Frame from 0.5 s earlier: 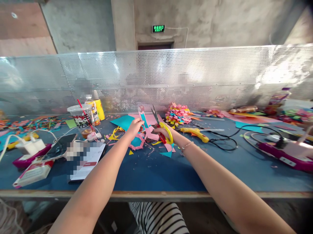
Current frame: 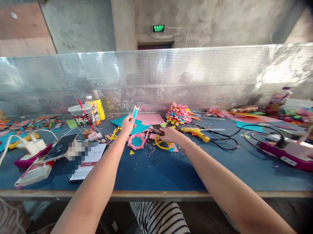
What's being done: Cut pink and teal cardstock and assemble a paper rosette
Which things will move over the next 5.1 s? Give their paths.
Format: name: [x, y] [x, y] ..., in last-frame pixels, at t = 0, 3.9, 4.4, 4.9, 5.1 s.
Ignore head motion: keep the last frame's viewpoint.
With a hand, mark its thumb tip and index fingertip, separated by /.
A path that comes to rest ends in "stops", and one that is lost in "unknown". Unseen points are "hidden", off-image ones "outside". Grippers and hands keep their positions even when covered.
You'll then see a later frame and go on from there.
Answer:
pink and teal paper ribbon tail: [135, 113] [151, 142] stops
yellow hot glue gun: [196, 133] [196, 133] [194, 132] [179, 123] [172, 119]

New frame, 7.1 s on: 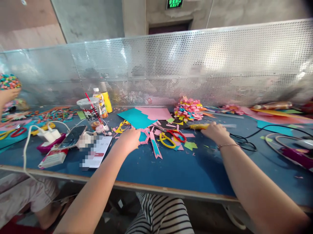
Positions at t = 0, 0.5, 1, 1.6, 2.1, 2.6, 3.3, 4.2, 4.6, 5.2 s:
pink and teal paper ribbon tail: [155, 146] [155, 146] [155, 146] [155, 146] [158, 143] [153, 129] [158, 126] [150, 134] [152, 129] [167, 118]
pink and teal paper rosette: [142, 136] [142, 136] [145, 135] [142, 127] [138, 115] [141, 116] [143, 118] [144, 118] [145, 116] [143, 119]
yellow hot glue gun: [202, 127] [207, 131] stops
left hand: [136, 137]/[141, 135] [138, 127]/[138, 123] [142, 134]/[142, 127] [141, 124]/[138, 120] [135, 114]/[132, 113] [138, 116]/[138, 114] [139, 116]/[136, 114] [142, 117]/[137, 117] [142, 117]/[138, 115] [140, 120]/[145, 122]
right hand: [203, 129]/[213, 126] [153, 136]/[157, 137] [153, 142]/[156, 137] [153, 142]/[155, 140] [156, 135]/[159, 137] [155, 122]/[159, 122] [160, 117]/[164, 118] [151, 127]/[149, 128] [154, 121]/[151, 119] [173, 110]/[168, 106]

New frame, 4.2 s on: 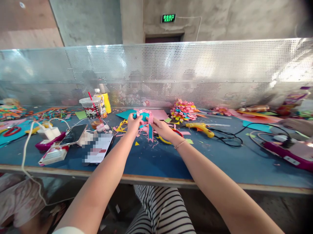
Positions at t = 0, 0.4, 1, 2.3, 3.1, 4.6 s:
pink and teal paper ribbon tail: [151, 129] [153, 125] [167, 114] hidden [156, 123] [158, 130]
pink and teal paper rosette: [144, 117] [145, 115] [143, 117] [147, 117] [151, 115] [146, 111]
left hand: [142, 115]/[138, 116] [142, 116]/[138, 114] [141, 118]/[146, 120] [143, 118]/[140, 109] [152, 123]/[148, 113] [144, 114]/[140, 116]
right hand: [151, 124]/[149, 126] [155, 118]/[151, 117] [172, 108]/[167, 104] unknown

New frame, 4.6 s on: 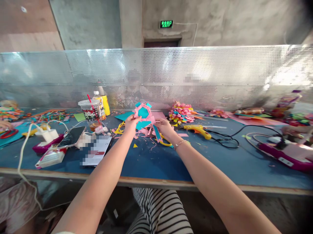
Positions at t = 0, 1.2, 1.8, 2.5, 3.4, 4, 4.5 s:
pink and teal paper rosette: [144, 113] [148, 114] [148, 114] [150, 114] [150, 124] [148, 121] [149, 118]
left hand: [142, 117]/[138, 118] [147, 118]/[143, 119] [146, 118]/[143, 120] [147, 118]/[145, 119] [150, 122]/[149, 119] [148, 120]/[147, 120] [149, 119]/[147, 120]

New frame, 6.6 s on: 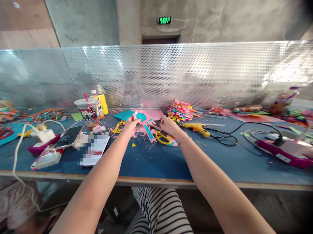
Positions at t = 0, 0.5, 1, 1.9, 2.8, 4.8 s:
yellow-handled scissors: [162, 138] [162, 138] [166, 130] [167, 136] [167, 136] hidden
pink and teal paper ribbon tail: [149, 133] [142, 144] [145, 147] stops
pink and teal paper rosette: [141, 118] [145, 130] [145, 132] stops
left hand: [143, 118]/[138, 119] [145, 130]/[141, 126] [142, 127]/[136, 125] [135, 129]/[135, 129] [136, 123]/[134, 125] [134, 129]/[127, 126]
right hand: [157, 125]/[158, 122] [159, 135]/[160, 129] [167, 127]/[165, 121] [159, 130]/[160, 129] [167, 125]/[162, 121] [155, 133]/[149, 130]

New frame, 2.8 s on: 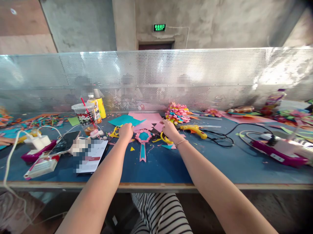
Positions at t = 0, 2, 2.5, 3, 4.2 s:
left hand: [134, 126]/[132, 128] [132, 132]/[125, 130] [133, 132]/[131, 133] [133, 132]/[132, 132] [134, 133]/[135, 131]
right hand: [165, 128]/[160, 123] [153, 136]/[147, 133] [152, 133]/[150, 131] [153, 132]/[154, 131] [154, 129]/[153, 129]

